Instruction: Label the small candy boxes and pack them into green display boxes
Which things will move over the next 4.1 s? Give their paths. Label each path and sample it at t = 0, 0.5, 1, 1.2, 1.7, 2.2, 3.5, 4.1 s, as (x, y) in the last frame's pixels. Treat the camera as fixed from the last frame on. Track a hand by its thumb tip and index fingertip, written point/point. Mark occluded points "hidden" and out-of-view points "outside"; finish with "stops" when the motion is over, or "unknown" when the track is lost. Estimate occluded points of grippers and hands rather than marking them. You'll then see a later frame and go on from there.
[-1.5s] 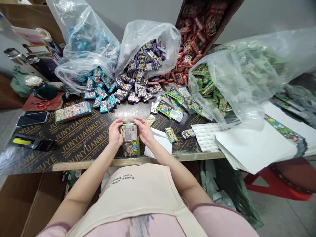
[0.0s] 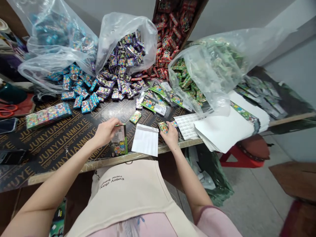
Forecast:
green printed display pack: (119, 140) (120, 142) (119, 141) (117, 142) (110, 145) (110, 143) (112, 139) (108, 144)
left hand: (119, 126)/(124, 125) (116, 128)/(126, 124) (119, 128)/(125, 124) (121, 129)/(121, 128) (114, 129)/(113, 130) (108, 129)/(111, 125) (112, 122)/(112, 122) (114, 127)/(115, 127)
right hand: (162, 131)/(165, 123) (152, 128)/(153, 128) (153, 129)/(152, 132) (155, 128)/(153, 129) (111, 129)/(116, 127) (130, 117)/(128, 112) (145, 123)/(147, 117) (122, 126)/(119, 123)

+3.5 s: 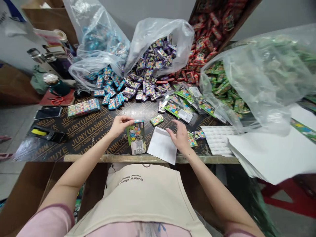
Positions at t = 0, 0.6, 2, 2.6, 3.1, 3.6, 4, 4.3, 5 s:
green printed display pack: (137, 138) (138, 141) (138, 142) (125, 124) (83, 109) stops
left hand: (136, 122)/(135, 122) (138, 126)/(139, 127) (137, 132)/(135, 132) (121, 126)/(121, 122) (92, 113)/(90, 103) unknown
right hand: (168, 128)/(170, 122) (145, 127)/(143, 123) (134, 129)/(138, 130) (152, 110)/(152, 109) (167, 123)/(166, 123) (187, 135)/(191, 131) (173, 134)/(169, 135) (174, 155)/(173, 140) (168, 150)/(168, 143)

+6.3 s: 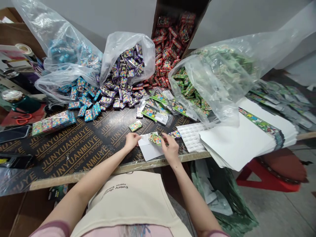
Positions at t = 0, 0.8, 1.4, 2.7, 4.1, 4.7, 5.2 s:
green printed display pack: (155, 115) (153, 111) (112, 139) (111, 137) (106, 151) (104, 151) (92, 150)
left hand: (140, 137)/(139, 139) (131, 131)/(128, 128) (115, 136)/(122, 130) (110, 145)/(114, 139) (105, 138)/(105, 136) (99, 137)/(99, 137) (78, 147)/(75, 144)
right hand: (164, 139)/(163, 133) (151, 114)/(150, 112) (113, 128)/(118, 125) (115, 141)/(116, 132) (111, 136)/(111, 135) (111, 130)/(108, 125) (96, 118)/(87, 107)

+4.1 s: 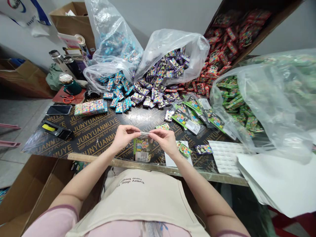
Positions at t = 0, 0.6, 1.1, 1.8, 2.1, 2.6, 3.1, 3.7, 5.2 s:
green printed display pack: (143, 147) (139, 146) (121, 141) (118, 140) (119, 141) (124, 139) (129, 138) (125, 136) (126, 139)
small blue candy box: (127, 104) (127, 104) (123, 106) (136, 130) (147, 132) (144, 140) hidden hidden hidden
small purple candy box: hidden hidden hidden hidden hidden hidden (162, 104) (148, 130) (150, 134)
left hand: (142, 134)/(141, 133) (135, 131)/(135, 132) (110, 135)/(108, 131) (140, 133)/(138, 131) (127, 153)/(137, 136) (131, 148)/(137, 126) (134, 146)/(139, 126) (147, 136)/(149, 124) (134, 148)/(138, 127)
right hand: (148, 134)/(148, 133) (148, 128)/(145, 123) (126, 112)/(121, 100) (139, 140)/(139, 120) (148, 140)/(147, 125) (145, 148)/(143, 132) (159, 106)/(164, 100) (149, 125)/(151, 122) (149, 142)/(150, 128)

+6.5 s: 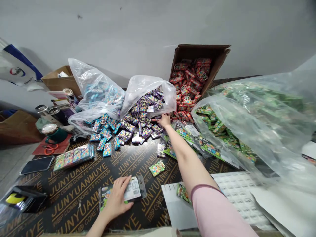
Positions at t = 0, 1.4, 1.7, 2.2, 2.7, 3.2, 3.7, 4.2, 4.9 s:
green printed display pack: (121, 193) (116, 199) (118, 194) (120, 193) (107, 211) (107, 211) (117, 194) (124, 195) (136, 210)
small green candy box: (157, 168) (157, 168) (157, 168) (154, 169) (137, 186) (136, 189) (147, 177) hidden hidden
small red candy box: hidden (146, 179) (141, 192) hidden hidden hidden hidden hidden hidden
left hand: (129, 203)/(132, 176) (134, 196)/(134, 172) (128, 209)/(128, 175) (129, 205)/(127, 174) (136, 194)/(137, 191) (134, 195)/(134, 194) (127, 209)/(127, 177) (125, 188)/(123, 177) (126, 184)/(130, 183)
right hand: (156, 120)/(160, 117) (142, 189)/(141, 167) (141, 209)/(139, 179) (145, 180)/(150, 163) (137, 207)/(137, 176) (135, 217)/(140, 176) (145, 193)/(145, 170) (136, 188)/(144, 159) (143, 181)/(146, 171)

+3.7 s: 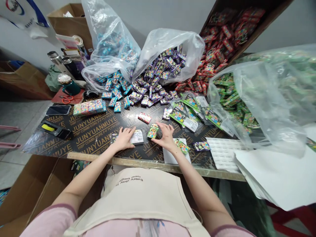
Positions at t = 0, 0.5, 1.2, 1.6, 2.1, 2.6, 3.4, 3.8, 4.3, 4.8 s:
green printed display pack: (127, 138) (135, 136) (145, 143) (148, 143) (147, 143) (149, 145) (149, 145) (149, 146) (148, 146) (135, 133)
left hand: (135, 147)/(137, 127) (137, 131)/(135, 125) (139, 126)/(142, 127) (145, 129)/(147, 128) (144, 127)/(145, 126) (148, 130)/(149, 131) (148, 131)/(150, 133) (146, 132)/(146, 134) (149, 132)/(146, 134) (132, 149)/(147, 138)
right hand: (151, 138)/(154, 123) (147, 130)/(155, 114) (154, 125)/(157, 120) (155, 127)/(154, 125) (152, 125)/(153, 126) (166, 131)/(164, 128) (164, 129)/(165, 130) (146, 129)/(151, 130) (148, 128)/(149, 122) (168, 137)/(167, 137)

